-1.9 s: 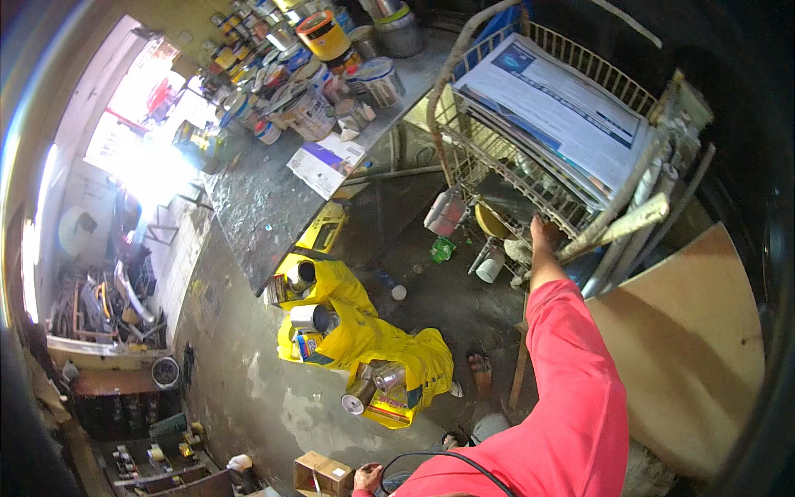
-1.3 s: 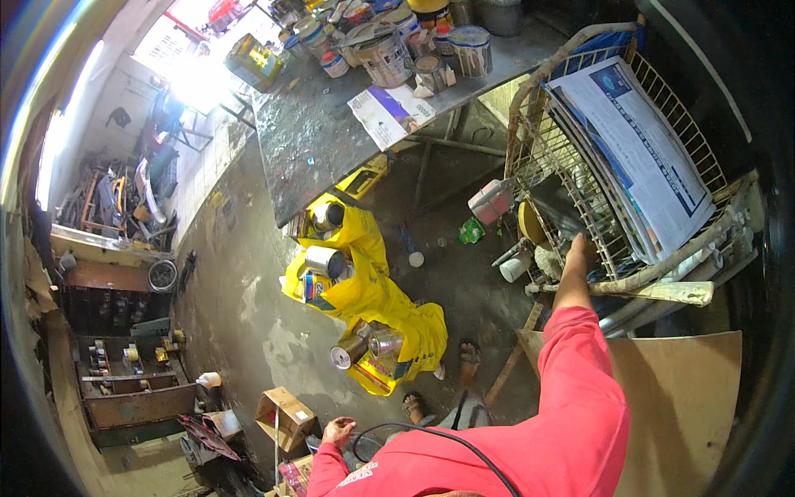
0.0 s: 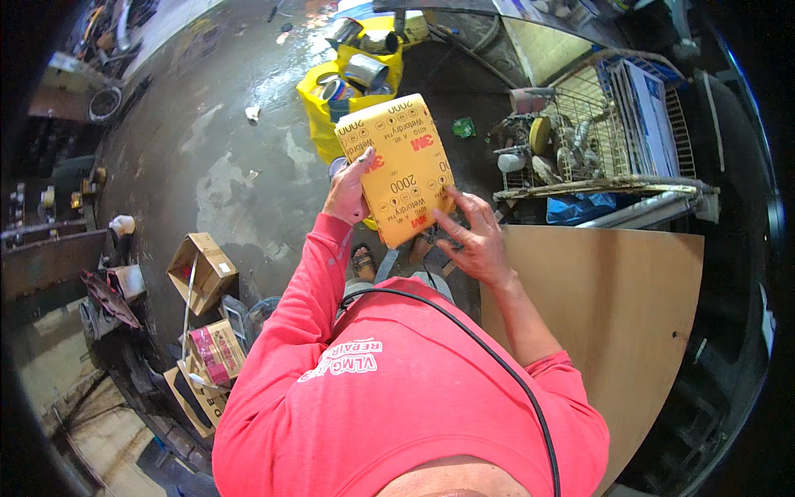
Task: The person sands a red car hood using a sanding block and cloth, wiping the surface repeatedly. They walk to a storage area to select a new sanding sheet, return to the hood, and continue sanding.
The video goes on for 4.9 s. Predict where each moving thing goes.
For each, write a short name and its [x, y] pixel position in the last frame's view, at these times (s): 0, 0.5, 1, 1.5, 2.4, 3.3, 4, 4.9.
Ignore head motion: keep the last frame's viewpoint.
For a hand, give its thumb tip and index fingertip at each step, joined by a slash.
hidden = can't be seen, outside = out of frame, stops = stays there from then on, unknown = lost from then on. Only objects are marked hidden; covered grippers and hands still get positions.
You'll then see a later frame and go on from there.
stack of sandpaper sheets: [397, 168] [340, 174] [372, 191] [367, 189] [365, 204] [385, 202] [409, 206] [386, 185]
left hand: [368, 151]/[382, 144] [341, 199]/[351, 177] [302, 185]/[320, 173] [266, 181]/[301, 164] [340, 192]/[337, 167] [423, 257]/[426, 250] [277, 189]/[285, 183] [396, 240]/[381, 206]
right hand: [444, 244]/[433, 211] [346, 219]/[374, 151] [417, 195]/[392, 188] [436, 186]/[409, 173] [376, 190]/[365, 179] [416, 205]/[391, 187] [444, 199]/[419, 190] [442, 179]/[384, 165]

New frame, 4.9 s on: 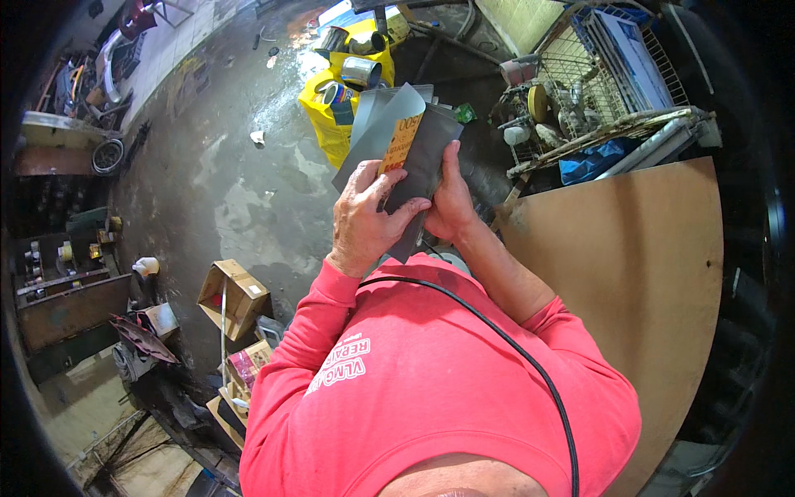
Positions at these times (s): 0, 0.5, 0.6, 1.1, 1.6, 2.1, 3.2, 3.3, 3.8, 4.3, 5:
stack of sandpaper sheets: [404, 155] [398, 144] [396, 137] [390, 141] [403, 141] [429, 153] [400, 127] [403, 128] [365, 116] [357, 121] [346, 136]
yellow-backed 1500 sandpaper sheet: hidden hidden hidden hidden [360, 150] [313, 145] hidden hidden hidden hidden hidden
left hand: [424, 204]/[403, 173] [406, 169]/[389, 154] [405, 165]/[388, 152] [388, 169]/[381, 150] [341, 159]/[347, 152] [263, 162]/[268, 151] [397, 180]/[386, 159] [388, 175]/[379, 161] [367, 155]/[375, 150] [344, 158]/[356, 144] [332, 158]/[345, 141]
right hand: [455, 141]/[398, 141] [417, 157]/[388, 156] [403, 168]/[384, 166] [400, 162]/[375, 164] [406, 159]/[394, 154] [467, 145]/[448, 141] [404, 152]/[398, 148] [405, 148]/[397, 145] [362, 187]/[390, 118] [366, 175]/[378, 130] [379, 155]/[372, 147]

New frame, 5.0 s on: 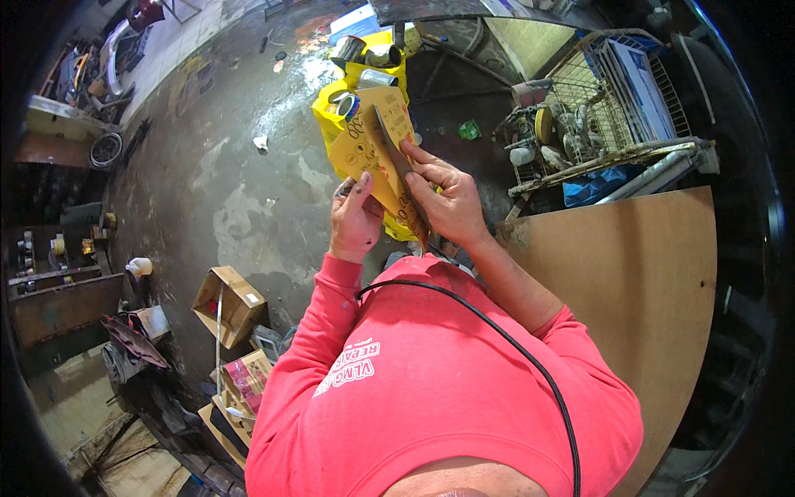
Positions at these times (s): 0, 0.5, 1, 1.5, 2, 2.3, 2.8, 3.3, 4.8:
stack of sandpaper sheets: [376, 155] [384, 155] [374, 170] [373, 177] [445, 174] [490, 172] [574, 114] hidden hidden
yellow-backed 1500 sandpaper sheet: hidden hidden hidden hidden [418, 159] [466, 148] [448, 123] [401, 150] [235, 305]
gray sandpaper sheet: hidden [421, 165] [410, 165] [478, 156] hidden hidden hidden [519, 149] [219, 117]
left hand: [361, 177]/[373, 160] [400, 183]/[398, 163] [399, 186]/[392, 170] [355, 192]/[353, 180] [419, 183]/[423, 175] [449, 154]/[464, 162] [423, 117]/[431, 123] [387, 160]/[386, 157] [236, 296]/[239, 304]
right hand: [411, 178]/[402, 169] [431, 174]/[420, 173] [426, 183]/[419, 181] [517, 147]/[519, 122] [429, 222]/[446, 186] [479, 179]/[475, 177] [592, 127]/[583, 126] [517, 163]/[516, 159] [222, 105]/[223, 103]

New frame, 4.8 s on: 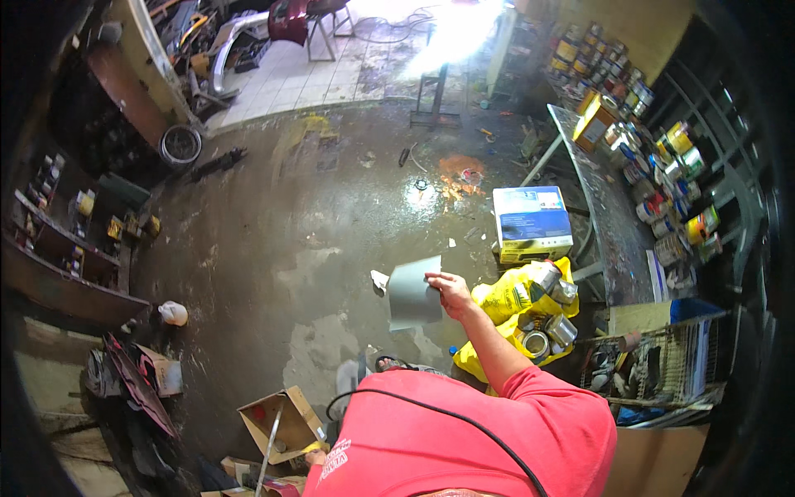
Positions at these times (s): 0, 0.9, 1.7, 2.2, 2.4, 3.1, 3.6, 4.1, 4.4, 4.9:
yellow-backed 1500 sandpaper sheet: [317, 447] [259, 205] [270, 191] [322, 81] [322, 83] [331, 78] [369, 14] outside outside [383, 11]
gray sandpaper sheet: [415, 292] [411, 276] [379, 91] [406, 126] [406, 97] [407, 38] [410, 24] [413, 14] [410, 12] [409, 5]
left hand: [321, 440]/[320, 446] [261, 212]/[261, 210] [275, 190]/[271, 195] [319, 84]/[318, 87] [320, 83]/[318, 87] [330, 74]/[328, 77] [362, 13]/[363, 13] outside outside [378, 9]/[376, 11]
right hand: [428, 282]/[423, 275] [414, 285]/[410, 284] [390, 91]/[388, 89] [406, 128]/[402, 129] [397, 117]/[396, 121] [412, 38]/[413, 39] [414, 63]/[413, 67] [417, 12]/[418, 12] [415, 10]/[415, 12] [422, 28]/[421, 31]

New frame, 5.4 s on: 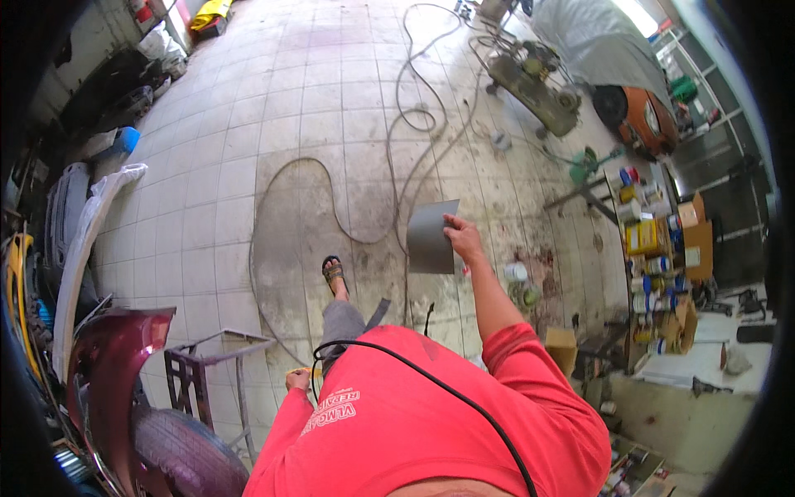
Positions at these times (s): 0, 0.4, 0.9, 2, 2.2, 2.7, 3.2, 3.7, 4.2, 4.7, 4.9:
yellow-backed 1500 sandpaper sheet: [304, 373] [273, 274] [258, 175] [266, 41] [258, 54] [250, 57] outside [269, 9] outside outside outside
gray sandpaper sheet: [431, 237] [449, 283] [412, 179] [369, 89] [365, 65] outside [354, 22] outside outside outside outside
left hand: [306, 369]/[304, 372] [270, 262]/[268, 268] [261, 178]/[259, 183] [266, 45]/[263, 48] [260, 53]/[257, 57] [260, 51]/[257, 57] [277, 1]/[274, 4] [276, 7]/[272, 11] outside outside outside
right hand: [444, 233]/[443, 220] [462, 280]/[461, 271] [420, 163]/[420, 160] [373, 86]/[373, 87] [372, 56]/[372, 60] outside [357, 20]/[357, 23] outside outside outside outside

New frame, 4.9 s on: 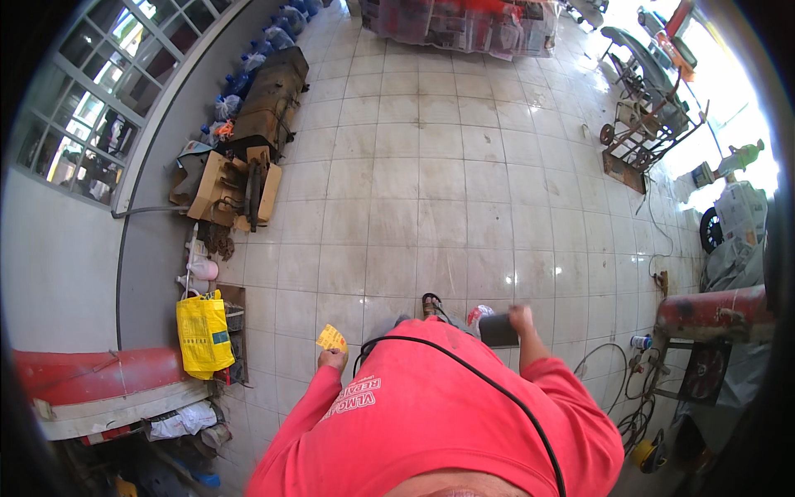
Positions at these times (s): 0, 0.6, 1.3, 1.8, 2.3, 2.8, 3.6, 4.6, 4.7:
yellow-backed 1500 sandpaper sheet: [332, 339] [321, 242] [318, 152] [318, 125] [304, 77] [288, 73] [298, 38] [297, 14] [300, 9]
gray sandpaper sheet: [498, 329] [478, 212] [462, 128] [427, 55] [410, 5] outside outside outside outside
left hand: [347, 351]/[341, 350] [334, 259]/[330, 261] [326, 155]/[323, 162] [318, 120]/[315, 125] [307, 78]/[304, 81] [321, 66]/[318, 70] [302, 36]/[301, 39] [301, 12]/[299, 15] [303, 7]/[302, 10]
right hand: [512, 313]/[510, 309] [489, 220]/[489, 221] [464, 129]/[465, 131] [433, 54]/[437, 55] [416, 5]/[420, 3] outside outside outside outside

